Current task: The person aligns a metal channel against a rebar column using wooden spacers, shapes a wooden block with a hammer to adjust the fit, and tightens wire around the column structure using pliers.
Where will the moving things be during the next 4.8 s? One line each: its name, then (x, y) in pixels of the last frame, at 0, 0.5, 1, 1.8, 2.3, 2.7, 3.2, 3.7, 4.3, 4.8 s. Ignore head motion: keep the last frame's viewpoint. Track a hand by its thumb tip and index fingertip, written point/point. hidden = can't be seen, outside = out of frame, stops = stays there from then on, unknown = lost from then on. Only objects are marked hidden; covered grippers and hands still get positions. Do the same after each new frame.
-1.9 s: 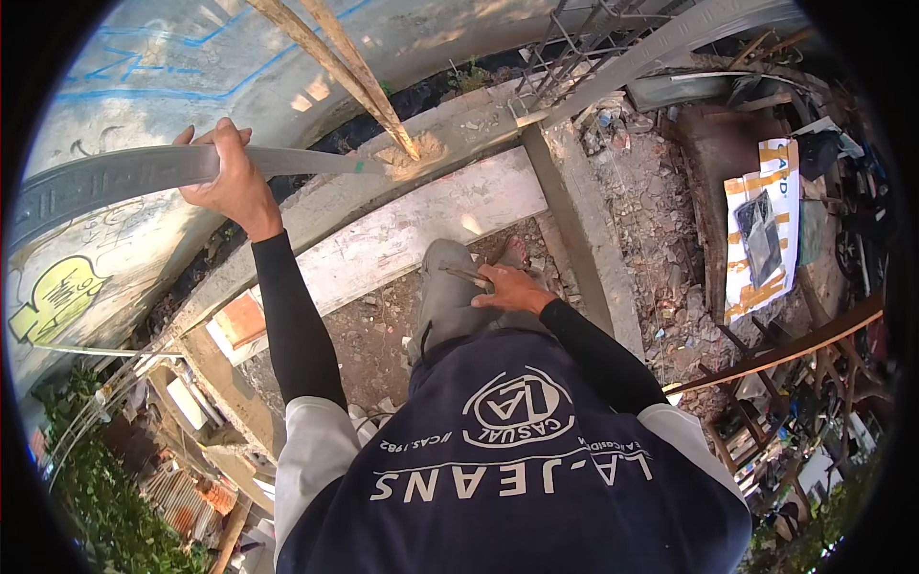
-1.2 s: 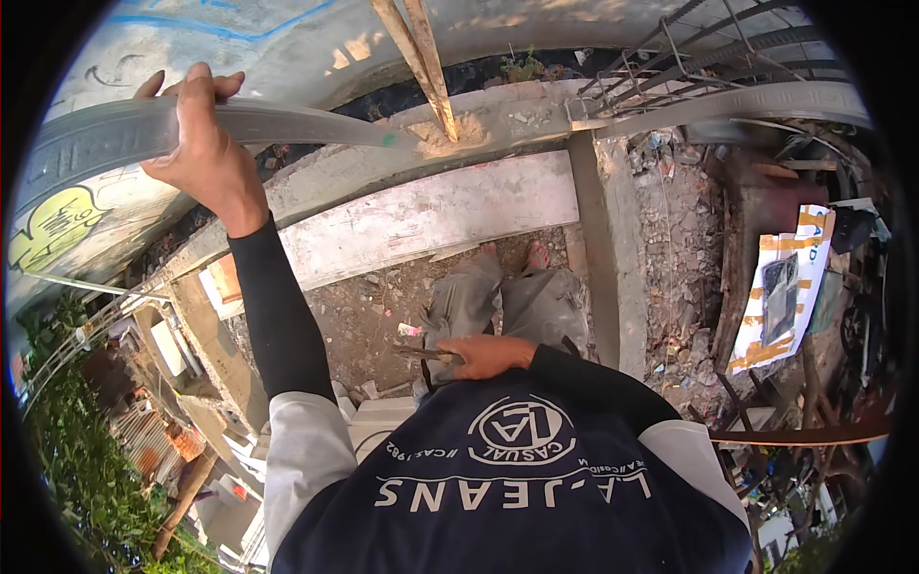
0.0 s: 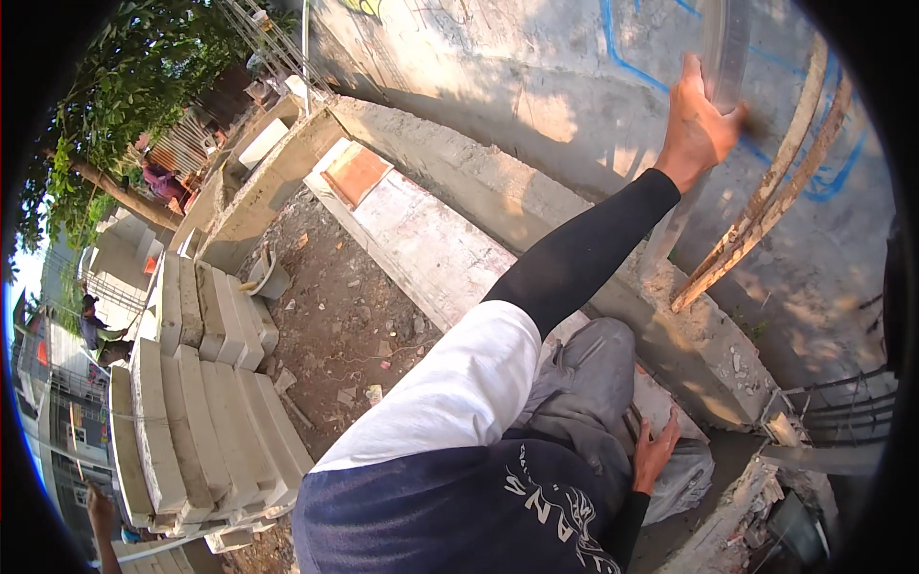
metal channel with green logo: (722, 86) (767, 180) (873, 404) hidden hidden hidden (871, 370) (824, 374) (726, 439) (769, 391)
pale wooden block: (781, 428) (781, 428) (781, 428) (781, 428) (781, 428) (778, 429) (781, 431) (784, 429) (786, 416) (790, 491)
right hand: (647, 421)/(675, 406) (667, 395)/(705, 382) (730, 419)/(750, 424) (736, 414)/(748, 420) (774, 432)/(761, 430) (780, 417)/(760, 422) (781, 419)/(764, 425) (782, 414)/(767, 415) (780, 394)/(764, 389) (767, 475)/(771, 457)

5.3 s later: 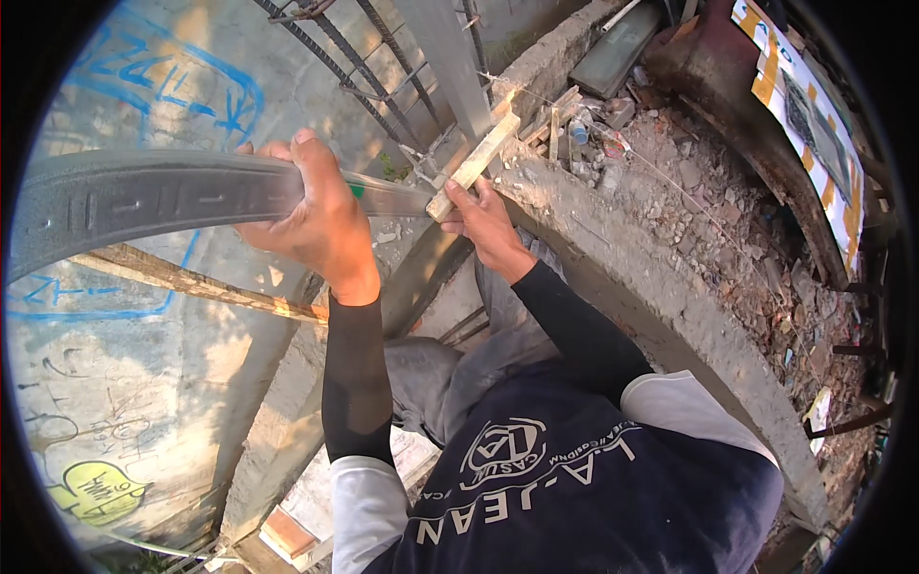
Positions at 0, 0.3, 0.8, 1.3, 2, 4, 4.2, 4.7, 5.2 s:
metal channel with green logo: (244, 189) (263, 133) (258, 98) (262, 100) (252, 141) (376, 87) (359, 84) (304, 100) (292, 106)
pale wooden block: (474, 166) (477, 177) (475, 176) (478, 185) (478, 190) (483, 172) (486, 180) (476, 174) (473, 174)
left hand: (311, 133)/(253, 142) (334, 92)/(269, 100) (326, 66)/(267, 69) (331, 70)/(297, 69) (315, 128)/(321, 88) (440, 173)/(425, 172) (445, 173)/(428, 172) (434, 174)/(418, 172) (436, 176)/(419, 174)
right hand: (450, 183)/(450, 180) (452, 188)/(448, 191) (450, 188)/(448, 193) (452, 198)/(447, 200) (455, 204)/(448, 208) (460, 185)/(457, 197) (462, 199)/(463, 209) (448, 188)/(450, 196) (444, 184)/(446, 195)

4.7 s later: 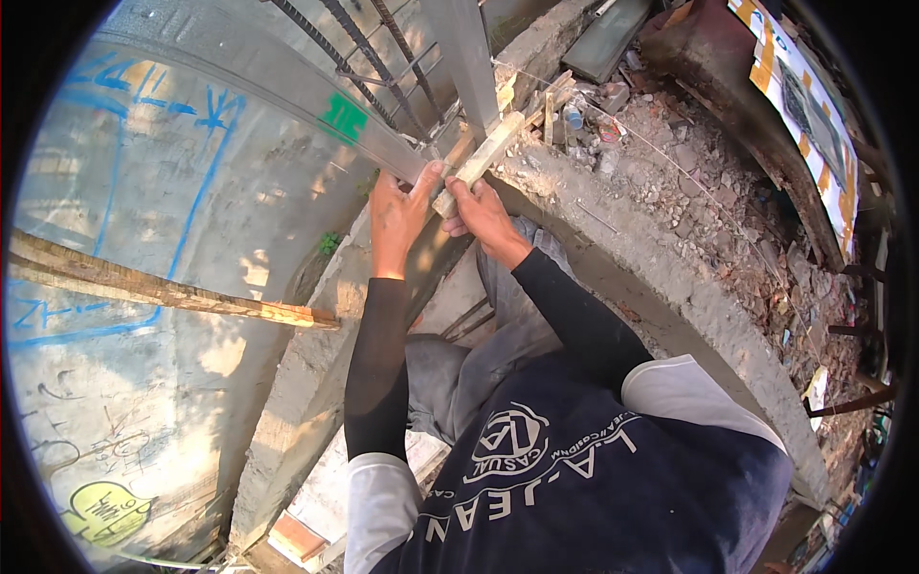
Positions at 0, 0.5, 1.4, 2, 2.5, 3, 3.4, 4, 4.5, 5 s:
metal channel with green logo: (294, 89) (282, 95) (248, 108) (251, 103) (317, 80) (393, 47) (387, 63) (285, 78) stops
pale wooden block: (480, 162) (477, 162) (472, 156) (480, 154) (471, 163) (483, 156) (479, 155) (476, 159) (478, 208) (469, 228)
left hand: (439, 163)/(419, 161) (440, 165)/(421, 163) (436, 172)/(413, 167) (455, 198)/(430, 179) (459, 194)/(428, 173) (461, 196)/(428, 162) (460, 192)/(425, 157) (421, 154)/(385, 125) (404, 143)/(368, 119) (403, 144)/(369, 120)
right hand: (452, 177)/(452, 186) (447, 173)/(448, 185) (442, 172)/(444, 185) (448, 173)/(455, 191) (482, 126)/(486, 94) (477, 121)/(495, 102) (514, 125)/(545, 103) (483, 145)/(490, 150) (484, 192)/(487, 194) (474, 214)/(474, 216)

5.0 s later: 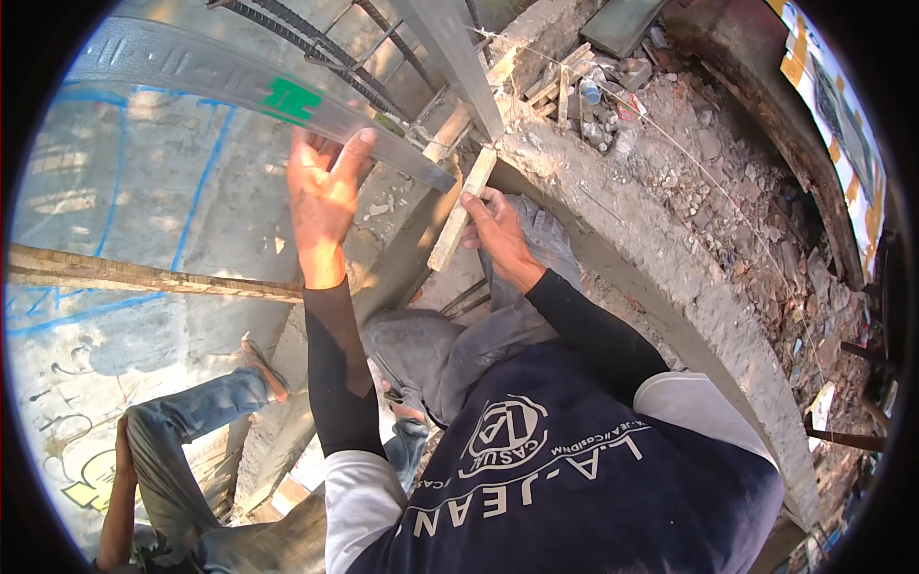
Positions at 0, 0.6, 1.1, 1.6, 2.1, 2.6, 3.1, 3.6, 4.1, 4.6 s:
metal channel with green logo: (244, 79) (251, 80) (313, 86) (296, 76) (370, 55) (532, 47) (538, 64) (535, 74) (539, 75) (541, 46)
pale wooden block: (462, 208) (458, 221) (479, 222) (466, 207) (503, 187) (524, 220) (538, 230) stops
left hand: (372, 129)/(342, 104) (372, 128)/(342, 103) (377, 121)/(347, 95) (377, 123)/(347, 97) (443, 167)/(414, 155) (471, 190)/(445, 170) stops
right hand: (466, 194)/(469, 195) (459, 213)/(463, 204) (477, 215)/(475, 216) (460, 204)/(458, 195) (493, 206)/(492, 178) (515, 236)/(520, 221) (527, 240)/(537, 238) stops

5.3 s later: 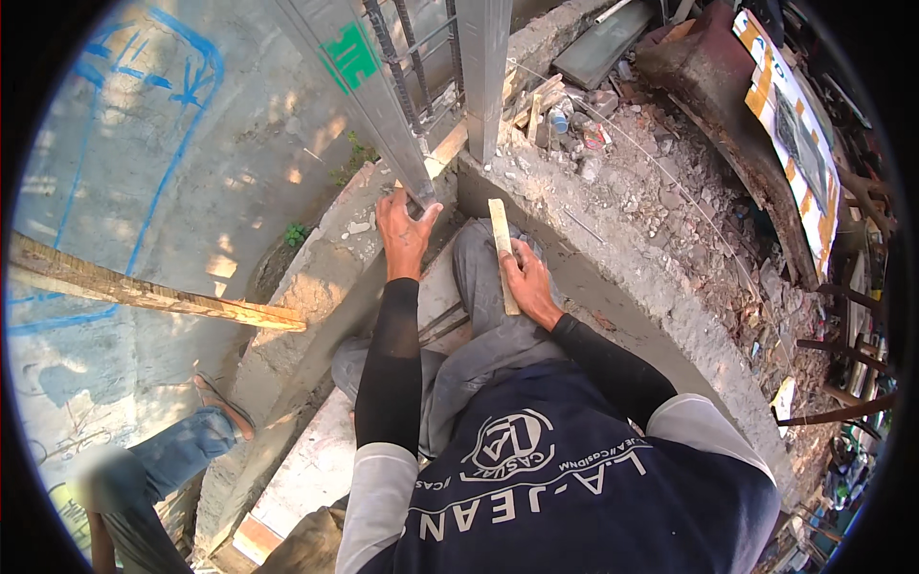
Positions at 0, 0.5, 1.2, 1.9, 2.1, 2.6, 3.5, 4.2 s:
metal channel with green logo: (342, 50) (291, 66) (215, 134) (283, 95) (372, 51) (505, 19) (533, 116) (540, 112)
pale wooden block: (504, 255) (470, 210) (487, 257) (493, 251) (490, 246) (453, 220) (362, 219) (367, 209)
left hand: (442, 206)/(417, 191) (442, 208)/(417, 197) (441, 208)/(412, 194) (442, 206)/(416, 193) (436, 205)/(409, 192) (436, 222)/(406, 194) (340, 260)/(338, 254) (328, 245)/(331, 235)
right hand: (503, 255)/(507, 245) (466, 227)/(482, 196) (487, 274)/(496, 247) (487, 275)/(498, 244) (497, 267)/(499, 237) (478, 241)/(475, 216) (441, 221)/(469, 177) (436, 206)/(462, 159)

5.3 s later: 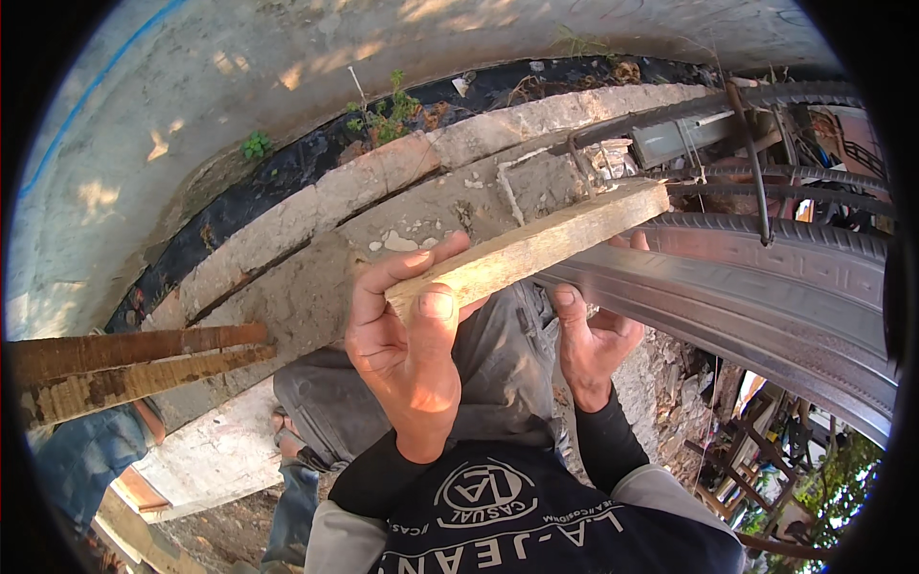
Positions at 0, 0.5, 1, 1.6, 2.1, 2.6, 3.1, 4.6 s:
metal channel with green logo: (732, 319) (733, 319) (705, 308) (696, 296) (693, 294) (693, 293) stops
pale wooden block: (528, 247) (593, 216) (429, 281) (453, 254) (465, 261) (466, 262) (465, 264) (554, 211)
left hand: (411, 290)/(407, 246) (537, 247)/(524, 203) (329, 316)/(337, 290) (378, 271)/(389, 258) (403, 279)/(407, 268) (421, 284)/(408, 272) (421, 286)/(407, 272) (512, 227)/(513, 217)
right hand: (554, 290)/(637, 240) (557, 290)/(641, 233) (556, 287)/(643, 233) (551, 285)/(642, 231) (544, 283)/(640, 231) (535, 285)/(621, 240) (530, 281)/(605, 231) (530, 287)/(593, 224)

